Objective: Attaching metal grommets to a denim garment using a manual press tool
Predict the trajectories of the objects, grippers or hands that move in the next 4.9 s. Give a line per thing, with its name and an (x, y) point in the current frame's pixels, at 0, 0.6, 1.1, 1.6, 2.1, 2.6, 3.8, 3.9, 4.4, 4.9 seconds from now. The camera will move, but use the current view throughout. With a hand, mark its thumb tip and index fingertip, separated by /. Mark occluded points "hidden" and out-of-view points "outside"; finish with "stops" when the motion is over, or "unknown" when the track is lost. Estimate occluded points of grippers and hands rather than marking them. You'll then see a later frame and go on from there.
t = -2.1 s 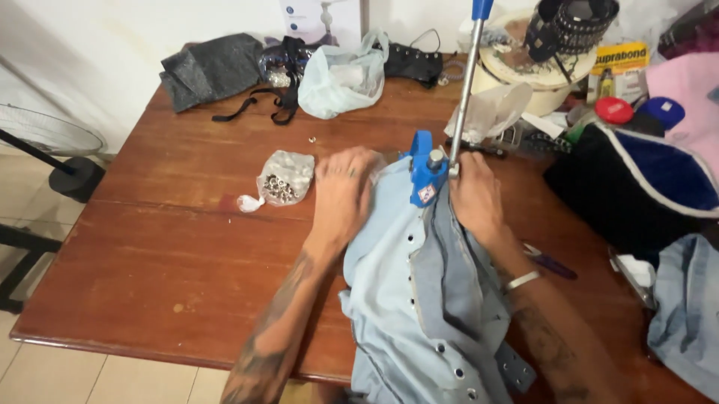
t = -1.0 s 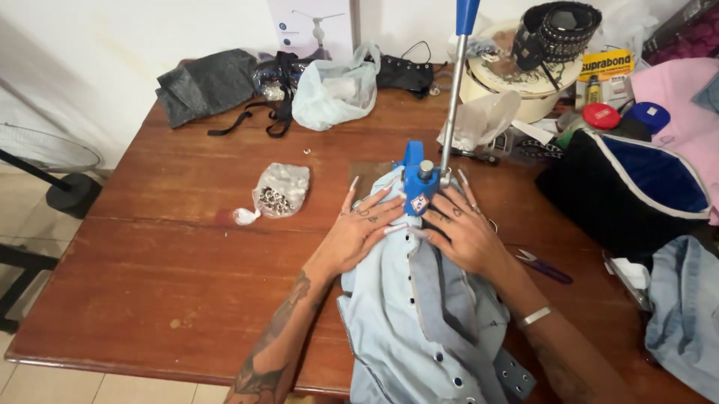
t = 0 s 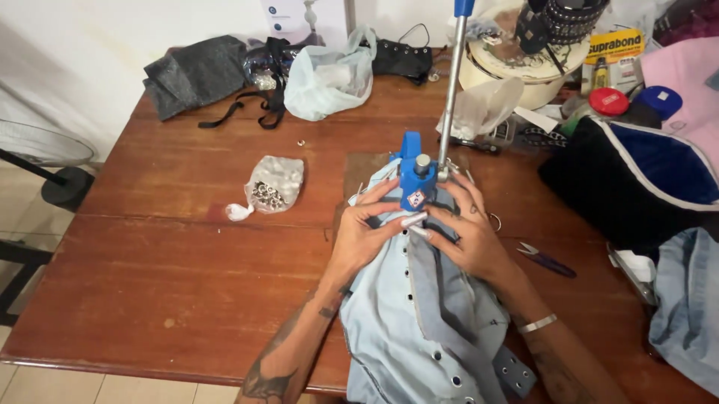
light blue denim garment: (422, 295) (424, 290) (427, 291) (425, 294) (426, 296) (414, 300) (414, 297) (414, 301) (418, 318) (424, 313)
grommet press lever with blue grip: (456, 58) (456, 58) (456, 58) (456, 58) (456, 58) (456, 58) (465, 65) (481, 104) (456, 259) (446, 276)
small metal washer ring: hidden (451, 163) (451, 163) (446, 156) (464, 153) hidden hidden hidden hidden hidden
left hand: (410, 224)/(407, 207) (405, 231)/(401, 209) (405, 233)/(400, 211) (410, 233)/(405, 212) (412, 232)/(407, 213) (410, 232)/(406, 211) outside outside/(552, 70) (510, 344)/(481, 367) (513, 379)/(457, 384)
right hand: (425, 234)/(423, 209) (479, 156)/(491, 150) (461, 182)/(466, 179) (455, 162)/(482, 159) (474, 165)/(479, 165) (411, 222)/(414, 217) (408, 222)/(415, 212) (409, 223)/(417, 211) (410, 213)/(415, 200) (413, 221)/(418, 208)

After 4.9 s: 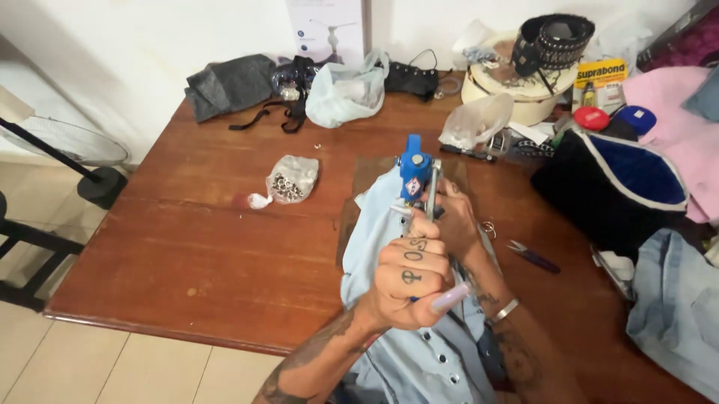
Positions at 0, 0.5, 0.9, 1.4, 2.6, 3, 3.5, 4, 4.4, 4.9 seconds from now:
light blue denim garment: (418, 292) (414, 285) (412, 283) (412, 278) (403, 308) (405, 316) stops
grommet press lever with blue grip: (429, 230) (426, 240) (426, 215) (442, 67) stops
left hand: (469, 284)/(431, 302) (462, 306)/(424, 318) (467, 265)/(435, 290) outside/(459, 5) (335, 288)/(330, 294) (348, 237)/(350, 238) (300, 184)/(285, 173) (284, 184)/(285, 187) (300, 188)/(301, 184) (416, 253)/(422, 250)
right hand: (411, 209)/(416, 198) (408, 209)/(409, 196) (407, 211)/(415, 200) (425, 219)/(436, 197) (429, 378)/(438, 373) (440, 276)/(440, 253) (438, 276)/(442, 250) (432, 273)/(436, 249) (434, 276)/(440, 247) (430, 249)/(428, 228)

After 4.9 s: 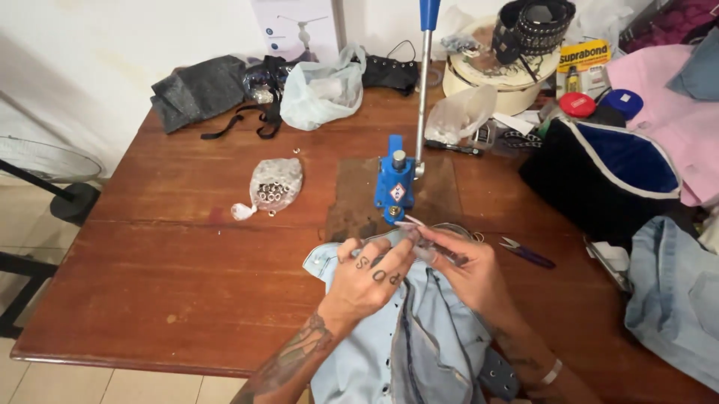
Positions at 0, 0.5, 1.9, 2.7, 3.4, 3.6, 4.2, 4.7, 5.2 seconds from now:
light blue denim garment: (399, 328) (395, 323) (397, 318) (406, 298) (404, 273) (404, 277) (403, 279) (411, 278) (408, 285)
left hand: (409, 262)/(416, 257) (403, 245)/(393, 243) (364, 273)/(361, 252) (364, 214)/(365, 203) (367, 164)/(361, 151) (348, 186)/(340, 178) (385, 191)/(381, 196) (379, 164)/(374, 164) (399, 222)/(380, 185)
right hand: (423, 253)/(420, 231) (417, 247)/(417, 238) (421, 240)/(418, 216) (440, 193)/(441, 201) (423, 154)/(435, 144) (448, 186)/(457, 178) (426, 198)/(426, 204) (429, 174)/(433, 178) (423, 180)/(432, 189)

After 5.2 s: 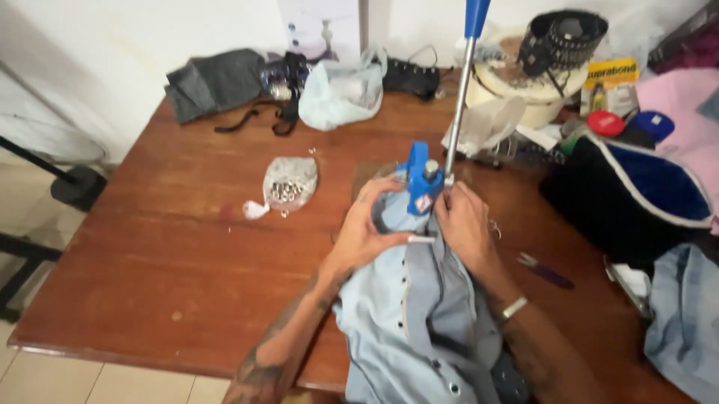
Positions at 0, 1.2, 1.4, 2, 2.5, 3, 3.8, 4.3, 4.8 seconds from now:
left hand: (414, 237)/(397, 196) (414, 232)/(412, 211) stops
right hand: (437, 193)/(445, 203) (441, 207)/(447, 214) (436, 213)/(444, 218) (463, 194)/(482, 180) (450, 238)/(444, 234) (451, 180)/(461, 155) (466, 170)/(476, 160) (468, 181)/(491, 181) (469, 187)/(475, 186)

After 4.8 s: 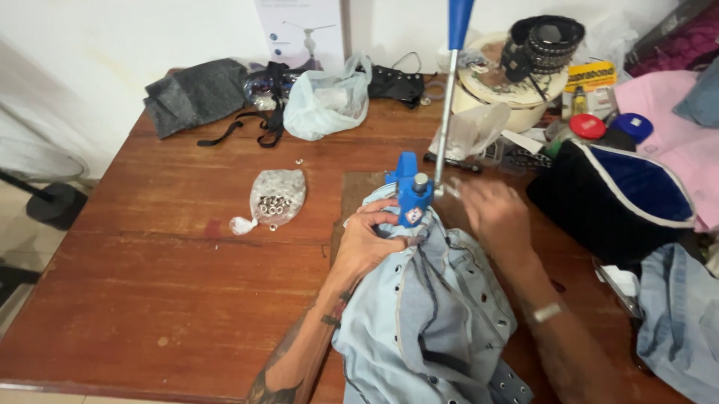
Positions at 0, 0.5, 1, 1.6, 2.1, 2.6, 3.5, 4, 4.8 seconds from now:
light blue denim garment: (420, 309) (417, 313) (416, 311) (416, 311) (414, 310) (414, 310) (413, 312) (418, 317) (402, 313)
grommet press lever with blue grip: (449, 82) (449, 82) (449, 82) (449, 82) (449, 82) (449, 82) (475, 136) (455, 245) (435, 271)
left hand: (411, 244)/(406, 226) (409, 244)/(408, 225) (407, 244)/(407, 223) (410, 246)/(410, 223) (410, 248)/(410, 223) (399, 253)/(399, 222) (491, 108)/(508, 41) (510, 314)/(490, 316) outside/(458, 384)
right hand: (460, 195)/(465, 194) (410, 233)/(412, 228) (405, 236)/(410, 230) (411, 233)/(418, 225) (409, 234)/(411, 229) (408, 235)/(412, 228) (411, 232)/(406, 222) (426, 235)/(429, 230) (410, 235)/(409, 226)

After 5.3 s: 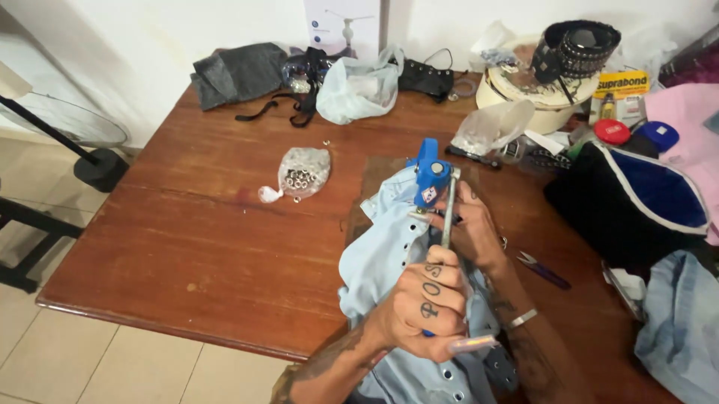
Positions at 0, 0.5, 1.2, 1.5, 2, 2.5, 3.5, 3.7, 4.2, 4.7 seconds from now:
light blue denim garment: (413, 290) (422, 287) (428, 284) (427, 292) (424, 308) (410, 299) (400, 319) (403, 318) (420, 324) (423, 324)
grommet press lever with blue grip: (445, 245) (459, 190) (475, 75) stops
small silver grommet: (297, 199) (297, 199) (297, 199) (297, 199) (297, 199) (297, 199) (297, 199) (325, 203) (411, 218) hidden
left hand: (479, 338)/(454, 338) (502, 209)/(486, 228) (378, 199)/(369, 202) (399, 219)/(393, 230) (388, 288)/(374, 300) (387, 230)/(367, 204) (306, 202)/(279, 200) (308, 195)/(294, 195) (394, 223)/(388, 223) (438, 268)/(446, 256)
right hand: (424, 218)/(426, 209) (425, 218)/(427, 203) (454, 229)/(467, 212) (453, 222)/(460, 223) (455, 295)/(466, 309) (473, 228)/(480, 210) (442, 315)/(444, 310) (439, 314)/(443, 309) (439, 315)/(441, 310) (458, 252)/(435, 248)

